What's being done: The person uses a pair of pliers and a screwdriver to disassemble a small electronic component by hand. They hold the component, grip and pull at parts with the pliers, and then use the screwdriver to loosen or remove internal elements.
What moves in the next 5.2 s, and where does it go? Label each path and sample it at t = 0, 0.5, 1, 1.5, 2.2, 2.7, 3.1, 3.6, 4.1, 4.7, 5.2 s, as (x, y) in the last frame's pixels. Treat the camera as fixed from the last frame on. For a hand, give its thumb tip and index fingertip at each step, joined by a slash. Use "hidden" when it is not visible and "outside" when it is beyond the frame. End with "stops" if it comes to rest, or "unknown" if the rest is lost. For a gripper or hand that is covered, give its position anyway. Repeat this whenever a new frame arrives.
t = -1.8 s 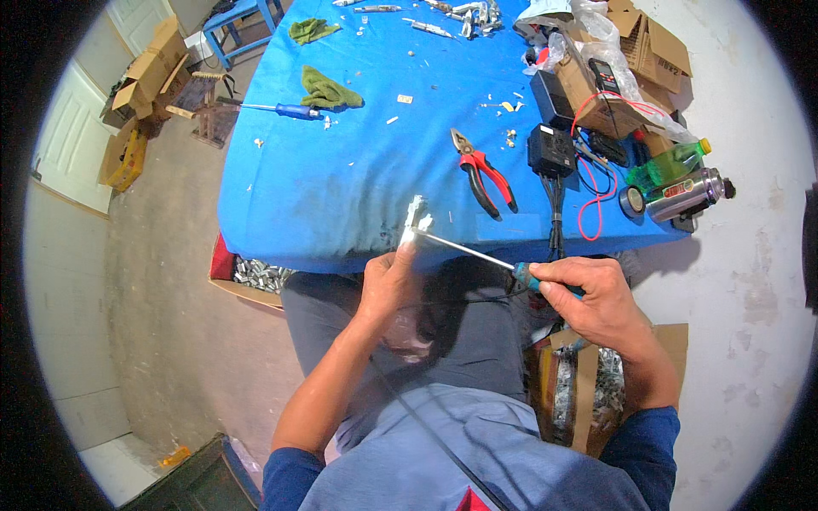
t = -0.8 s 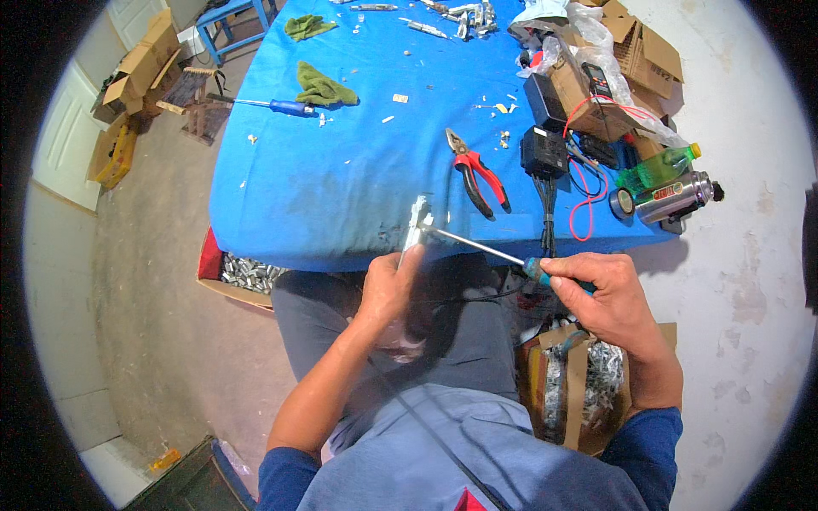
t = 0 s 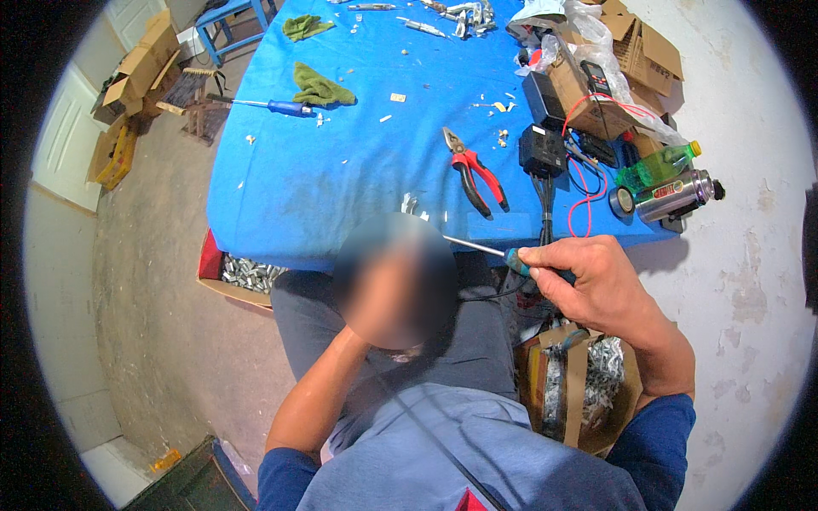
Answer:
teal-handled screwdriver: (495, 252) (489, 238) (512, 239) (491, 237) (492, 230) (488, 233) (491, 234) (485, 232) (484, 228) stops
left hand: (411, 268)/(410, 257) (410, 245)/(408, 279) (413, 243)/(410, 280) (409, 240)/(409, 282) (403, 240)/(397, 284) (398, 239)/(394, 282) (401, 241)/(402, 280) (401, 240)/(404, 281) (403, 239)/(393, 278) (399, 239)/(389, 276) (392, 241)/(384, 278)
right hand: (539, 273)/(529, 260) (536, 250)/(525, 238) (559, 252)/(548, 239) (539, 251)/(528, 236) (538, 223)/(527, 225) (535, 245)/(525, 229) (540, 248)/(530, 233) (537, 239)/(525, 226) (532, 234)/(523, 224) (525, 222)/(517, 215) (525, 227)/(516, 220)

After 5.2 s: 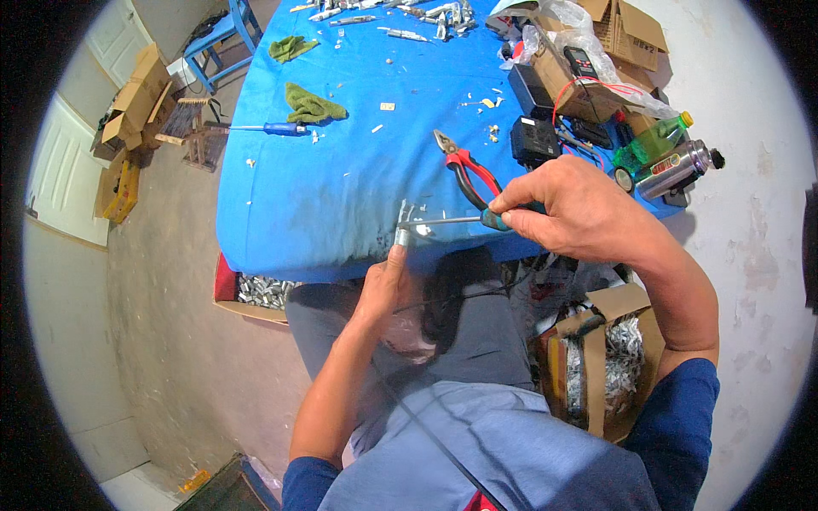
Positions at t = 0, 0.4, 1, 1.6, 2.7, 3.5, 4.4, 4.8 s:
teal-handled screwdriver: (476, 218) (488, 217) (484, 211) (484, 198) (515, 245) (517, 263) (506, 253) (509, 253)
small silver and white metal component: (403, 231) (402, 232) (402, 231) (402, 231) (416, 231) (422, 232) stops
left hand: (398, 244)/(394, 281) (399, 245)/(393, 281) (394, 243)/(393, 283) (401, 244)/(409, 286) (430, 255)/(410, 274) (432, 254)/(415, 271) stops
right hand: (518, 218)/(510, 212) (537, 215)/(525, 209) (531, 210)/(519, 204) (522, 181)/(513, 184) (560, 258)/(552, 245) (559, 283)/(553, 267) (550, 280)/(540, 262) (553, 272)/(541, 254)

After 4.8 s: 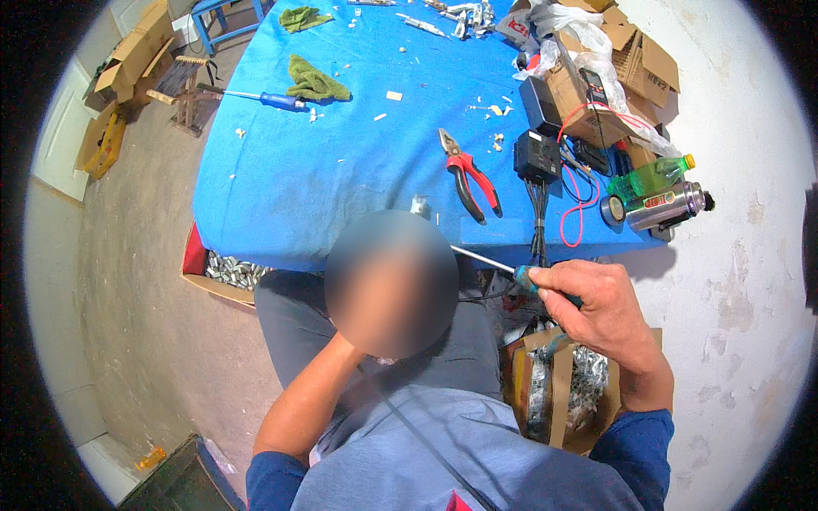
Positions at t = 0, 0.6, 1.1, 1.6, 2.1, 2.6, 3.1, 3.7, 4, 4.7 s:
teal-handled screwdriver: (505, 268) (512, 279) (504, 275) (509, 277) (513, 278) (473, 197) (455, 189) (394, 208) (386, 192) (432, 187)
small silver and white metal component: (413, 227) (416, 231) (412, 229) (418, 230) (412, 233) (417, 245) (426, 281) (421, 286) (398, 273) (393, 260)
left hand: (420, 253)/(403, 273) (418, 259)/(403, 275) (425, 260)/(405, 274) (423, 259)/(405, 273) (419, 257)/(406, 285) (435, 272)/(412, 283) (442, 306)/(416, 315) (444, 304)/(435, 315) (421, 284)/(416, 301) (389, 262)/(404, 290)
right hand: (547, 293)/(538, 274) (556, 306)/(549, 288) (546, 299)/(539, 281) (551, 299)/(543, 282) (553, 296)/(547, 280) (466, 245)/(472, 243) (442, 244)/(441, 231) (412, 266)/(410, 248) (397, 242)/(395, 240) (436, 263)/(442, 238)

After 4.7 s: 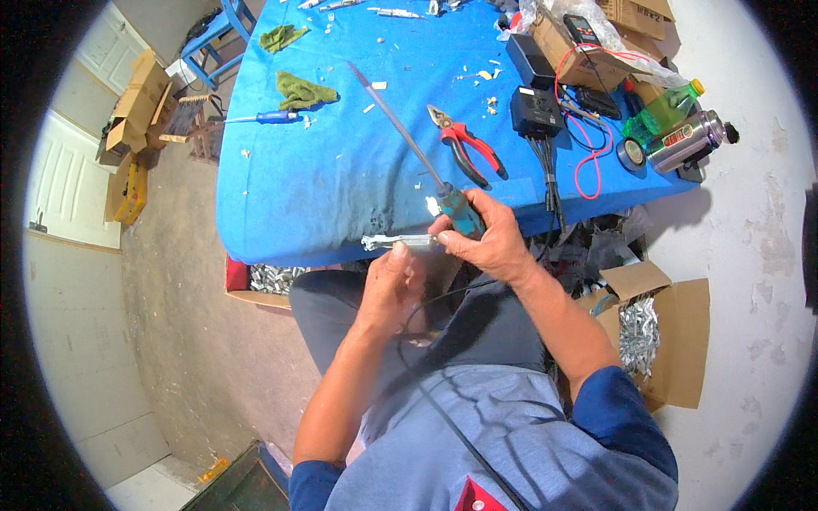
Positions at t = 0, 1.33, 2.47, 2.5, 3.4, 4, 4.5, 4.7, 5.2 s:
teal-handled screwdriver: (424, 164) (502, 257) (489, 255) (489, 255) (483, 257) (488, 253) (485, 248) (484, 247) (476, 257)
small silver and white metal component: (400, 240) (399, 224) (399, 220) (400, 220) (397, 216) (401, 214) (399, 213) stops
left hand: (396, 243)/(418, 268) (402, 235)/(393, 249) (405, 233)/(392, 252) (405, 233)/(393, 251) (402, 229)/(391, 249) (406, 230)/(392, 250) (405, 230)/(393, 251) (402, 229)/(390, 248) (399, 227)/(385, 248)
right hand: (441, 236)/(445, 211) (549, 285)/(536, 260) (538, 280)/(523, 255) (538, 280)/(523, 254) (524, 286)/(507, 260) (530, 273)/(514, 253) (528, 267)/(514, 242) (523, 253)/(507, 245) (526, 288)/(509, 255)

